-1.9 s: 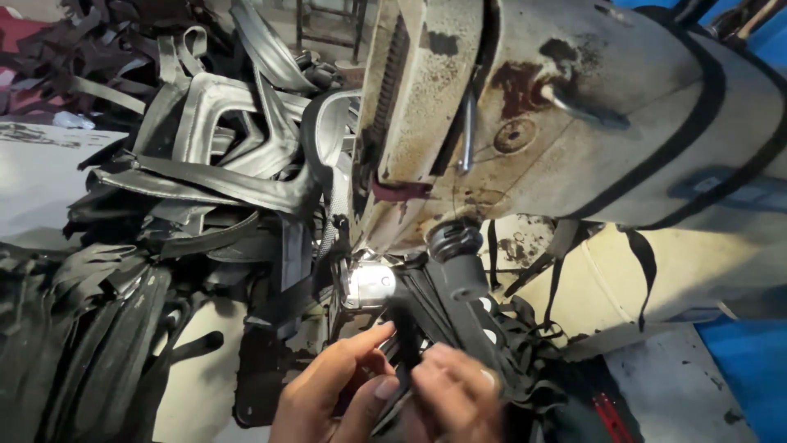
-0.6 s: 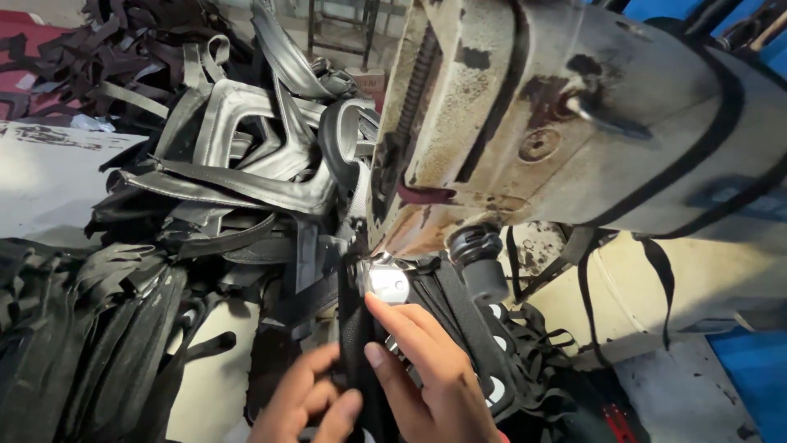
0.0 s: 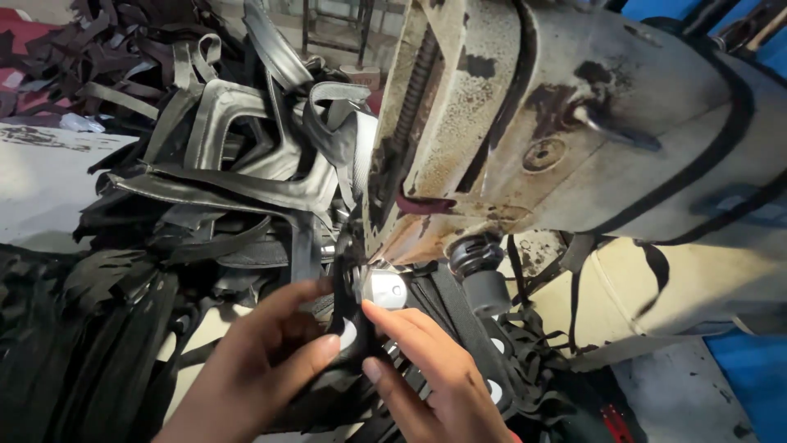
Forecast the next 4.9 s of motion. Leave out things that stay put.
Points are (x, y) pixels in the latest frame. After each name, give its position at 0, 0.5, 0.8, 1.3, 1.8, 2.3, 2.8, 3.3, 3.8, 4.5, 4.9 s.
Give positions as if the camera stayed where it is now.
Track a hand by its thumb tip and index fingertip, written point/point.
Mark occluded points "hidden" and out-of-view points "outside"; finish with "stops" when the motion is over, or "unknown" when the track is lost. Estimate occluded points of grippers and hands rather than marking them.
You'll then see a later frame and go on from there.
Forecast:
black V-shaped sandal strap with white marks: (344, 335) (337, 295) (347, 293) (338, 282) (339, 284) (343, 286) (342, 275) (337, 245) (338, 215) (315, 217) (315, 217)
left hand: (328, 357)/(336, 296) (331, 331)/(325, 297) (350, 326)/(330, 308) (336, 307)/(341, 292) (327, 321)/(341, 288) (349, 319)/(340, 301) (356, 394)/(339, 355) (351, 359)/(337, 308) (334, 290)/(337, 243) (360, 361)/(356, 299) (350, 342)/(347, 304)
right hand: (375, 372)/(364, 312) (390, 351)/(373, 298) (395, 349)/(378, 286) (707, 327)/(748, 315) (703, 325)/(728, 310) (367, 382)/(374, 309) (370, 369)/(363, 307) (377, 366)/(367, 312) (409, 380)/(416, 321) (392, 382)/(383, 330) (385, 366)/(375, 319)

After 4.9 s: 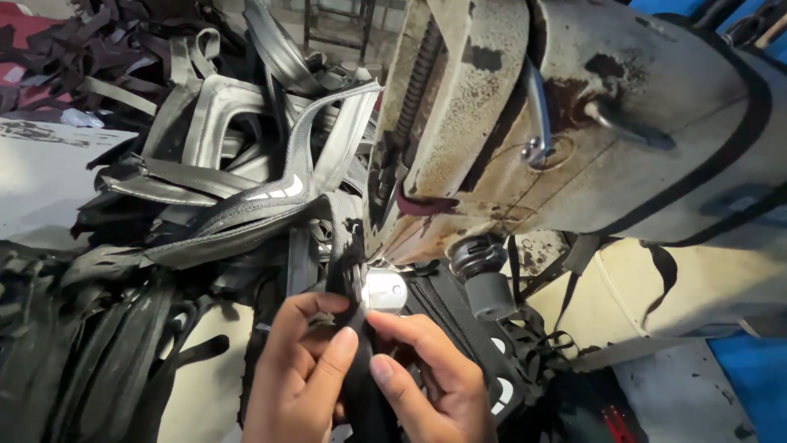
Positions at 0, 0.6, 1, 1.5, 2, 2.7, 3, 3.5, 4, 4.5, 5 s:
black V-shaped sandal strap with white marks: (362, 375) (356, 391) (351, 383) (345, 335) (333, 300) (336, 282) (339, 281) (339, 281) (341, 293) (337, 270) (323, 231)
left hand: (344, 345)/(341, 306) (342, 340)/(328, 286) (334, 429)/(331, 361) (331, 334)/(341, 275) (333, 321)/(337, 284) (338, 304)/(332, 280) (331, 310)/(343, 280) (330, 311)/(334, 284) (342, 321)/(330, 303) (349, 388)/(347, 366) (340, 345)/(331, 292)
right hand: (379, 371)/(368, 323) (367, 371)/(363, 305) (364, 385)/(366, 311) (370, 377)/(362, 309) (382, 355)/(368, 299) (600, 377)/(606, 362) (701, 345)/(744, 333) (687, 317)/(714, 312) (361, 378)/(361, 313) (371, 373)/(359, 313) (412, 351)/(409, 310)

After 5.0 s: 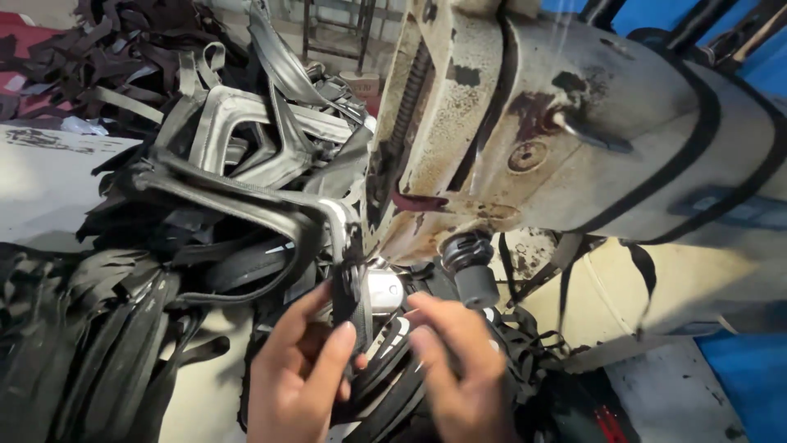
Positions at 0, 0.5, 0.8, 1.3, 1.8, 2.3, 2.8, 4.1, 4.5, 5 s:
black V-shaped sandal strap with white marks: (337, 226) (351, 181) stops
black V-shaped sandal strap with white marks: hidden hidden (401, 358) (370, 369) (366, 373) (355, 357) (347, 295) (349, 282) (343, 282) (352, 287)
left hand: (348, 339)/(340, 289) (343, 329)/(322, 260) (392, 394)/(380, 344) (357, 337)/(351, 291) (345, 328)/(342, 285) (333, 392)/(339, 323) (328, 300)/(347, 266) (342, 302)/(340, 288) (340, 316)/(339, 291) (357, 320)/(344, 287)
right hand: (417, 345)/(414, 306) (458, 337)/(453, 306) (393, 409)/(405, 387) (388, 360)/(380, 318) (376, 364)/(367, 301) (374, 371)/(370, 304) (379, 351)/(372, 305) (694, 332)/(740, 322) (688, 317)/(730, 302) (388, 399)/(400, 332)

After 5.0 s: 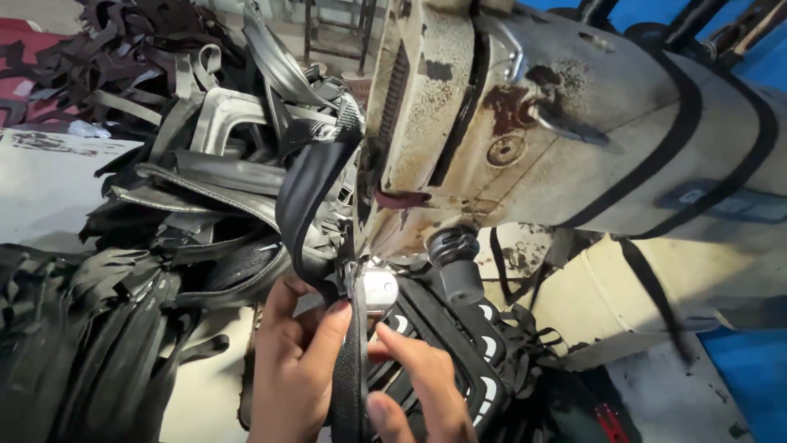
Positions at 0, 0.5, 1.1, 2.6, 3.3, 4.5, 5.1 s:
black V-shaped sandal strap with white marks: (334, 288) (327, 280) (315, 216) (332, 122) stops
black V-shaped sandal strap with white marks: hidden hidden hidden (267, 356) (347, 370) (340, 361) (329, 290)
left hand: (342, 320)/(329, 288) (335, 342)/(328, 301) (332, 367)/(324, 323) (251, 366)/(247, 337) (333, 340)/(327, 287) (321, 390)/(326, 322) (318, 306)/(332, 278)
right hand: (369, 400)/(383, 332) (353, 361)/(345, 302) (356, 366)/(350, 315) (439, 376)/(423, 337) (360, 345)/(350, 311) (359, 358)/(351, 308) (364, 351)/(353, 301)

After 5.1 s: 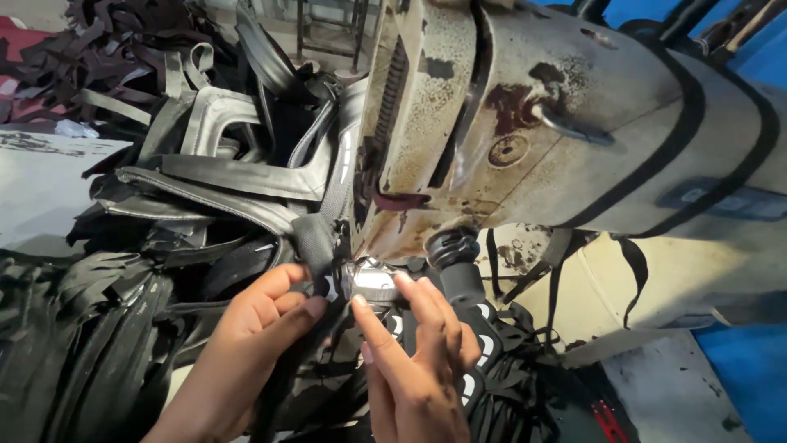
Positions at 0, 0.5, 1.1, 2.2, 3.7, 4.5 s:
black V-shaped sandal strap with white marks: (330, 293) (333, 293) (328, 285) (329, 288) (262, 195) (262, 195)
black V-shaped sandal strap with white marks: hidden hidden hidden hidden (361, 357) (354, 375)
left hand: (318, 310)/(332, 280) (344, 316)/(336, 304) (326, 312)/(335, 296) (337, 315)/(332, 311) (357, 379)/(359, 333) (339, 339)/(334, 287)
right hand: (366, 356)/(355, 305) (369, 365)/(367, 291) (688, 334)/(723, 320) (353, 367)/(351, 304) (357, 413)/(373, 384) (364, 354)/(354, 311)

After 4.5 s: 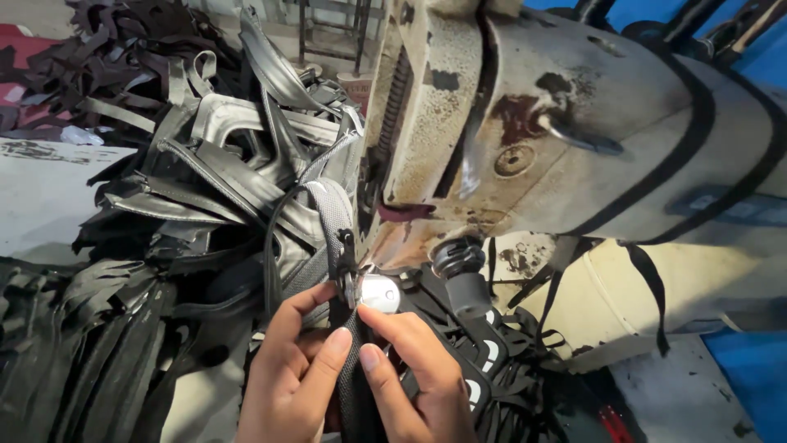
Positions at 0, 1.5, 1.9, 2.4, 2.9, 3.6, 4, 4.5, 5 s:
black V-shaped sandal strap with white marks: (357, 381) (329, 299) (331, 299) (323, 291) (327, 295) (341, 297) (333, 282) (328, 244) (336, 194)
left hand: (341, 346)/(336, 292) (321, 318)/(336, 291) (315, 318)/(326, 308) (322, 323)/(328, 302) (320, 337)/(329, 303) (345, 325)/(339, 290) (329, 355)/(324, 315) (338, 390)/(324, 336) (331, 319)/(329, 262)
right hand: (367, 361)/(357, 317) (368, 356)/(358, 303) (368, 358)/(363, 296) (549, 376)/(567, 424) (648, 346)/(688, 330) (483, 386)/(492, 345) (358, 372)/(352, 312) (363, 373)/(355, 321) (346, 404)/(348, 333)

